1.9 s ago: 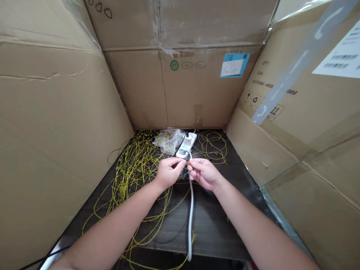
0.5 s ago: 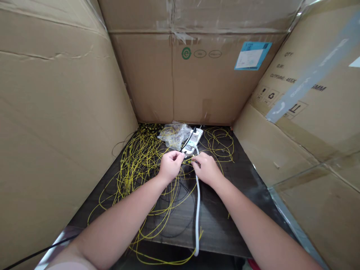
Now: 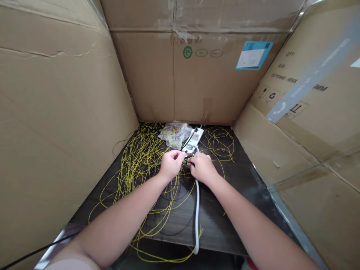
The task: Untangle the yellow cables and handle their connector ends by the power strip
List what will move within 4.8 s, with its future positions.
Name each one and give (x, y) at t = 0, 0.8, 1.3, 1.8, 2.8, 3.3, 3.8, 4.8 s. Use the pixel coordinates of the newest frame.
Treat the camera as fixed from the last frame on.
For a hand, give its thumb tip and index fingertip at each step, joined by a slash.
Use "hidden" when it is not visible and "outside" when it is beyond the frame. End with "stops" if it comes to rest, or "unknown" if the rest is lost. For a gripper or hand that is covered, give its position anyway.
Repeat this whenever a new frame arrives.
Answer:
thin yellow cable: (183, 156) (190, 158) (197, 158) (194, 160) stops
left hand: (185, 153)/(186, 158) (192, 159)/(193, 163) (199, 161)/(199, 152) (195, 162)/(194, 171) (189, 159)/(189, 166) (188, 160)/(190, 163) (189, 160)/(189, 166) (192, 161)/(193, 159)
right hand: (189, 163)/(188, 163) (194, 158)/(190, 155) (199, 158)/(197, 164) (197, 157)/(195, 156) (192, 161)/(191, 157) (192, 160)/(191, 156) (192, 160)/(191, 156) (193, 162)/(188, 152)

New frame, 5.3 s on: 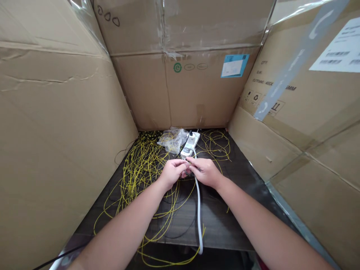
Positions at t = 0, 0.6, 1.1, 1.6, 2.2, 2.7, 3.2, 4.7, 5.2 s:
thin yellow cable: (187, 162) (189, 158) (194, 139) (184, 103) (197, 99) (179, 153) (198, 148) hidden hidden
left hand: (190, 164)/(192, 166) (184, 161)/(185, 163) (174, 138)/(175, 142) (183, 103)/(186, 109) (164, 133)/(168, 137) (169, 150)/(172, 154) (172, 154)/(174, 157) (186, 163)/(186, 164) (148, 138)/(150, 140)
right hand: (191, 168)/(184, 158) (202, 157)/(195, 155) (221, 141)/(217, 138) (188, 103)/(186, 114) (247, 46)/(250, 51) (186, 129)/(183, 119) (195, 142)/(202, 150) (208, 158)/(207, 153) (209, 157)/(208, 155)

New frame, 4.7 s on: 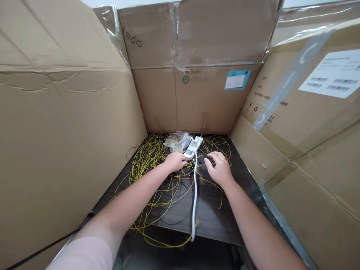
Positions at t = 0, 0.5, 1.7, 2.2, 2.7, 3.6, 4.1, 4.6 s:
thin yellow cable: hidden hidden hidden (149, 157) (146, 143) (192, 172) (190, 169) (184, 166)
left hand: (188, 163)/(188, 164) (156, 138)/(158, 140) (153, 143)/(154, 142) (156, 146)/(157, 145) (151, 132)/(151, 133) (194, 170)/(195, 171) (189, 166)/(188, 173) (184, 163)/(184, 168)
right hand: (207, 160)/(207, 156) (208, 159)/(207, 157) (208, 161)/(206, 160) (207, 161)/(206, 161) (207, 161)/(206, 161) (197, 169)/(198, 177) (197, 170)/(197, 175) (191, 165)/(195, 168)

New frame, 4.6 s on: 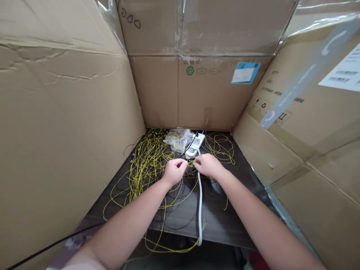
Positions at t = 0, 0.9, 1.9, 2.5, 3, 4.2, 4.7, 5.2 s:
thin yellow cable: (188, 165) (190, 163) (195, 162) (204, 154) (199, 168) (205, 164) (195, 166) (214, 144)
left hand: (188, 163)/(188, 168) (188, 163)/(190, 167) (195, 162)/(193, 168) (178, 151)/(178, 157) (202, 165)/(202, 171) (188, 161)/(188, 167) (195, 164)/(196, 169) (178, 156)/(178, 162)
right hand: (195, 164)/(198, 167) (195, 161)/(194, 162) (202, 164)/(202, 167) (240, 144)/(241, 148) (201, 171)/(205, 180) (227, 145)/(224, 150) (196, 173)/(191, 167) (226, 144)/(222, 151)

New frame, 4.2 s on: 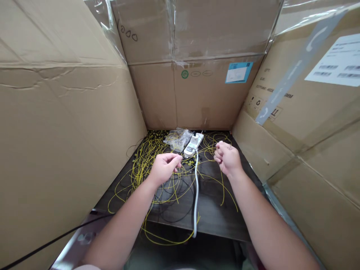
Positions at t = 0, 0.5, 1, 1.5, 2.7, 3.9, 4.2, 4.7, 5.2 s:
thin yellow cable: (199, 160) (189, 162) (208, 142) (216, 144) hidden hidden hidden hidden hidden
thin yellow cable: hidden hidden hidden hidden hidden hidden (149, 143) (166, 134) (195, 167)
left hand: (181, 158)/(182, 164) (188, 161)/(190, 165) (173, 154)/(174, 159) (158, 153)/(160, 153) (183, 154)/(183, 156) unknown
right hand: (219, 142)/(218, 147) (189, 168)/(185, 163) (219, 141)/(216, 149) (217, 130)/(222, 129) (209, 162)/(207, 161) unknown

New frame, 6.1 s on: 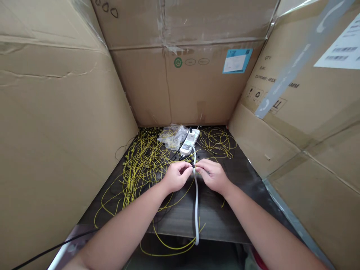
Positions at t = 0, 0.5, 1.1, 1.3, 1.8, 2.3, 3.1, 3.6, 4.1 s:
thin yellow cable: (193, 170) (189, 177) (191, 178) (190, 179) (190, 167) (190, 169) (197, 147) (202, 143) (171, 137)
left hand: (193, 168)/(193, 172) (190, 170)/(192, 173) (191, 172)/(194, 174) (190, 172)/(192, 173) (188, 167)/(190, 168) (190, 170)/(193, 162) (171, 153)/(176, 149) (142, 137)/(145, 132) (162, 139)/(168, 134)
right hand: (199, 168)/(194, 168) (199, 157)/(196, 158) (190, 155)/(191, 156) (190, 157)/(190, 157) (194, 162)/(190, 161) (192, 167)/(193, 172) (237, 142)/(238, 145) (293, 136)/(294, 145) (179, 145)/(178, 132)

